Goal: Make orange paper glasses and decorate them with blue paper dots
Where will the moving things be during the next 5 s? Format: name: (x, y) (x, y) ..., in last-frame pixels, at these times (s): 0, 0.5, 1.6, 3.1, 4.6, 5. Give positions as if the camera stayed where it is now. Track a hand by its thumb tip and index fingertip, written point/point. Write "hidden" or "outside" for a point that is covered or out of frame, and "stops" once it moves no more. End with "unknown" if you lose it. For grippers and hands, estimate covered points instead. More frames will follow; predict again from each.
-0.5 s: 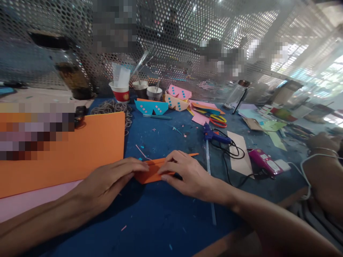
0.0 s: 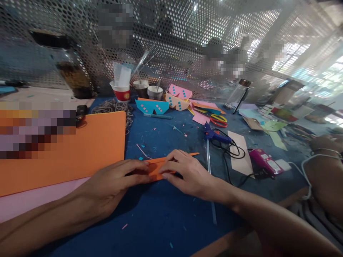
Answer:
right hand: (163, 174)/(158, 175) (163, 173)/(159, 174) (164, 173)/(160, 173) (163, 173)/(161, 171) (163, 174)/(170, 176) (162, 174)/(170, 176)

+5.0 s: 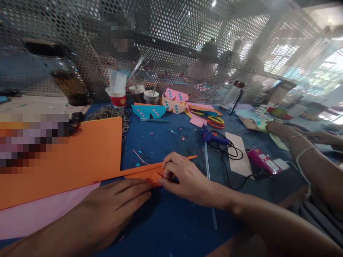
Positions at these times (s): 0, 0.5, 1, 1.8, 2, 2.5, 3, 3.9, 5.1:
left hand: (130, 199)/(152, 195) (131, 200)/(153, 195) (131, 200)/(153, 195) (131, 201)/(153, 195) (131, 202)/(153, 195) (131, 202)/(154, 194) (129, 203)/(154, 195) (131, 209)/(154, 195) (131, 208)/(151, 200)
right hand: (161, 180)/(169, 181) (162, 180)/(168, 182) (162, 180)/(169, 182) (161, 179)/(169, 182) (161, 179)/(169, 181) (162, 178)/(169, 181) (161, 177)/(169, 180) (160, 177)/(168, 179) (174, 181)/(169, 176)

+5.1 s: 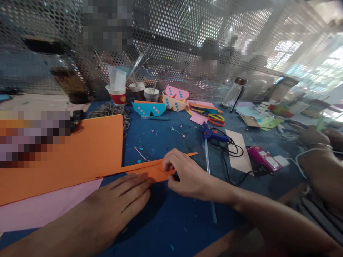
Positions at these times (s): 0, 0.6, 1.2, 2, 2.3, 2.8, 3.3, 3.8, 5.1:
left hand: (133, 203)/(152, 195) (129, 203)/(148, 197) (129, 202)/(148, 198) (132, 202)/(153, 193) (136, 201)/(156, 190) (131, 198)/(151, 193) (132, 198)/(149, 195) (142, 201)/(150, 199) (131, 188)/(145, 190)
right hand: (174, 177)/(169, 172) (175, 176)/(170, 172) (167, 175)/(168, 172) (170, 175)/(168, 172) (171, 174)/(168, 172) (171, 176)/(168, 173) (172, 175)/(167, 173) (163, 175)/(166, 172) (170, 174)/(167, 172)

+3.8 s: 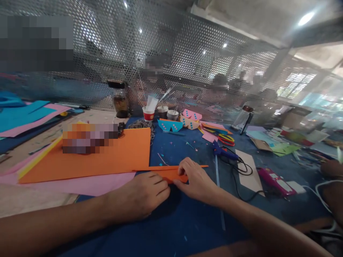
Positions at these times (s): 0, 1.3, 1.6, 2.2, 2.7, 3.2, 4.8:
left hand: (163, 195)/(168, 196) (155, 183)/(164, 189) (153, 186)/(162, 192) (162, 171)/(166, 163) (160, 172)/(165, 168) (161, 169)/(164, 169) (154, 161)/(155, 162)
right hand: (178, 180)/(181, 176) (185, 180)/(182, 176) (186, 179)/(182, 177) (187, 174)/(182, 175) (184, 168)/(180, 169) (182, 167)/(181, 169) (227, 154)/(224, 149)

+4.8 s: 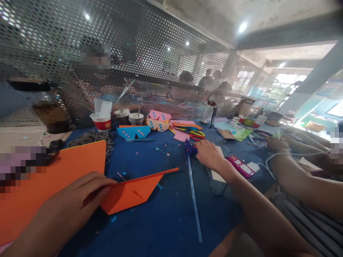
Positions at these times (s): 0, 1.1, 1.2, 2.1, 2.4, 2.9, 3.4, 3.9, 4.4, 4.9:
folded orange paper glasses: (132, 192) (139, 195) (138, 196) (136, 198) stops
blue hot glue gun: (192, 149) (161, 175) (159, 179) (154, 184) (154, 185) (156, 184) (158, 183) (164, 182) (162, 182) (154, 186)
left hand: (111, 186)/(116, 185) (120, 188)/(125, 187) (121, 189)/(125, 186) (120, 190)/(127, 188) (122, 190)/(127, 188) (119, 190)/(126, 187) (117, 191)/(125, 188) (116, 192)/(125, 188) (118, 192)/(125, 189) (120, 190)/(127, 188)
right hand: (200, 152)/(196, 146) (163, 189)/(167, 180) (161, 195)/(164, 183) (156, 196)/(166, 191) (155, 197)/(164, 191) (157, 195)/(168, 190) (160, 194)/(171, 189) (166, 192)/(175, 187) (164, 193)/(174, 188) (155, 197)/(165, 192)

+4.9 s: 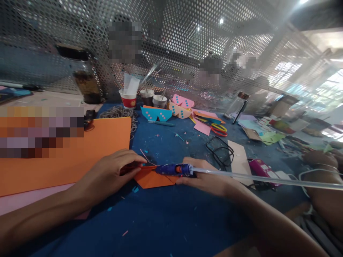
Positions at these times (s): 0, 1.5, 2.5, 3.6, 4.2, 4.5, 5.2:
blue hot glue gun: (175, 170) (186, 166) (195, 159) (211, 134) (209, 144) (209, 144) (212, 144)
left hand: (142, 165)/(147, 165) (140, 166)/(145, 164) (141, 166)/(145, 165) (137, 166)/(142, 166) (137, 167)/(139, 166) (135, 167)/(141, 167) (135, 168)/(142, 170)
right hand: (174, 180)/(182, 178) (185, 177)/(195, 175) (193, 176)/(188, 171) (206, 142)/(206, 139) (213, 150)/(209, 141) (217, 148)/(209, 139) (166, 165)/(164, 167)

